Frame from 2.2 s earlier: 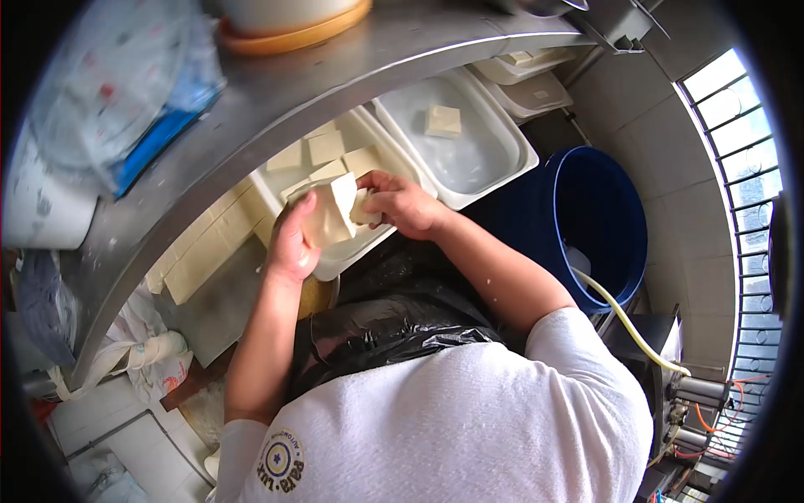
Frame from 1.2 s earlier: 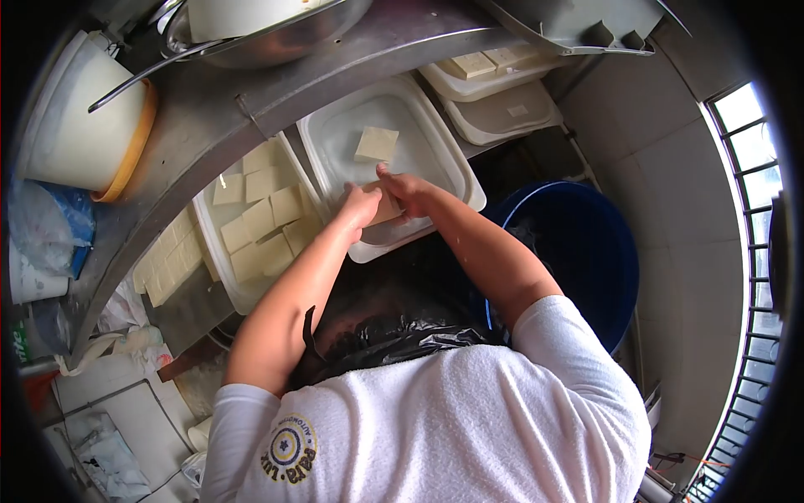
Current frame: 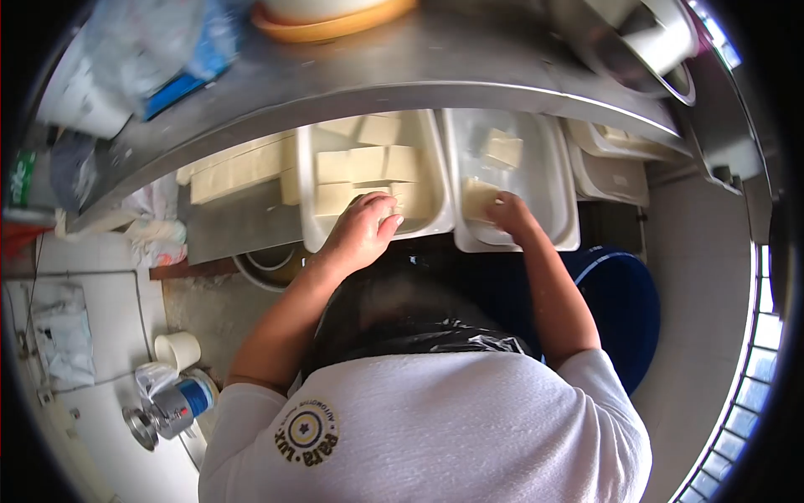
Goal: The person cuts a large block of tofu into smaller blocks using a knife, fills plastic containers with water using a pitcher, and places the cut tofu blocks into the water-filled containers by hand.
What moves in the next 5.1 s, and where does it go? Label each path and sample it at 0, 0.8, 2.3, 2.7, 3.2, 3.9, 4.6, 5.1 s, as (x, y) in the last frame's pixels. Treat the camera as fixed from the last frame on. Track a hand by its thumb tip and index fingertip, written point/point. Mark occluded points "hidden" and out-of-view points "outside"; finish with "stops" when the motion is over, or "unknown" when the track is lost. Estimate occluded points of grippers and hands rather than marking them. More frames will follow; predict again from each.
cut tofu block: (479, 200) (485, 195) (494, 193) stops
cut tofu block: (290, 186) (290, 186) (290, 186) (295, 180) (273, 175) (486, 148) (480, 144) (510, 150)
left hand: (399, 218)/(395, 201) (270, 253)/(262, 219) (265, 241)/(257, 218) (276, 180)/(286, 185) (252, 185)/(259, 172) (256, 254)/(262, 262) (268, 254)/(275, 263) (267, 261)/(274, 268)
right hand: (486, 208)/(487, 200) (480, 195)/(488, 195) (295, 197)/(296, 166) (292, 186)/(314, 171) (263, 192)/(288, 152) (492, 126)/(495, 113) (475, 127)/(481, 118) (513, 141)/(520, 131)

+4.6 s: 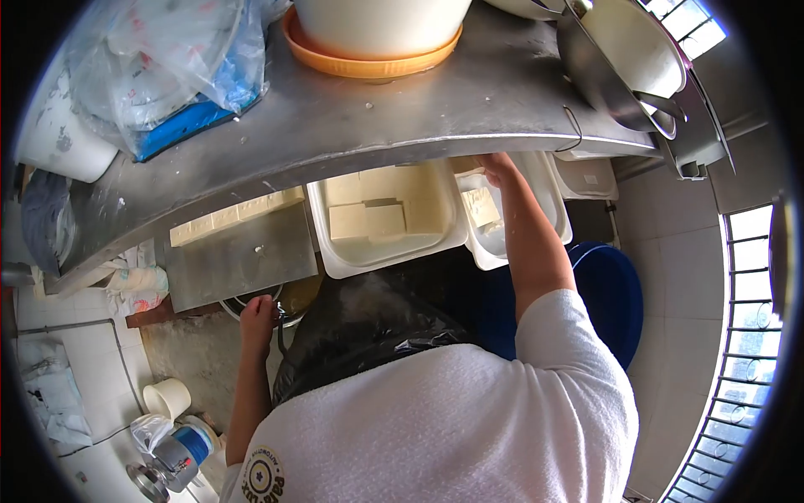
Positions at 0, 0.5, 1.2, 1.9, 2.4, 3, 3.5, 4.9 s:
cut tofu block: (465, 163) (492, 167) (493, 190) (501, 197) stops
cut tofu block: (182, 235) (182, 235) (182, 235) (188, 236) (192, 237) (208, 250) (328, 217) hidden
left hand: (267, 295)/(275, 304) (266, 303)/(273, 308) (259, 296)/(263, 306) (179, 211)/(180, 216) (181, 218)/(182, 218) (188, 249)/(195, 236) (258, 210)/(281, 211) (331, 197)/(324, 177)
right hand: (461, 149)/(463, 138) (496, 158)/(499, 147) (501, 191)/(508, 180) (336, 249)/(335, 223) (336, 247)/(340, 223) (248, 245)/(247, 214) (339, 196)/(320, 197) (391, 91)/(387, 87)

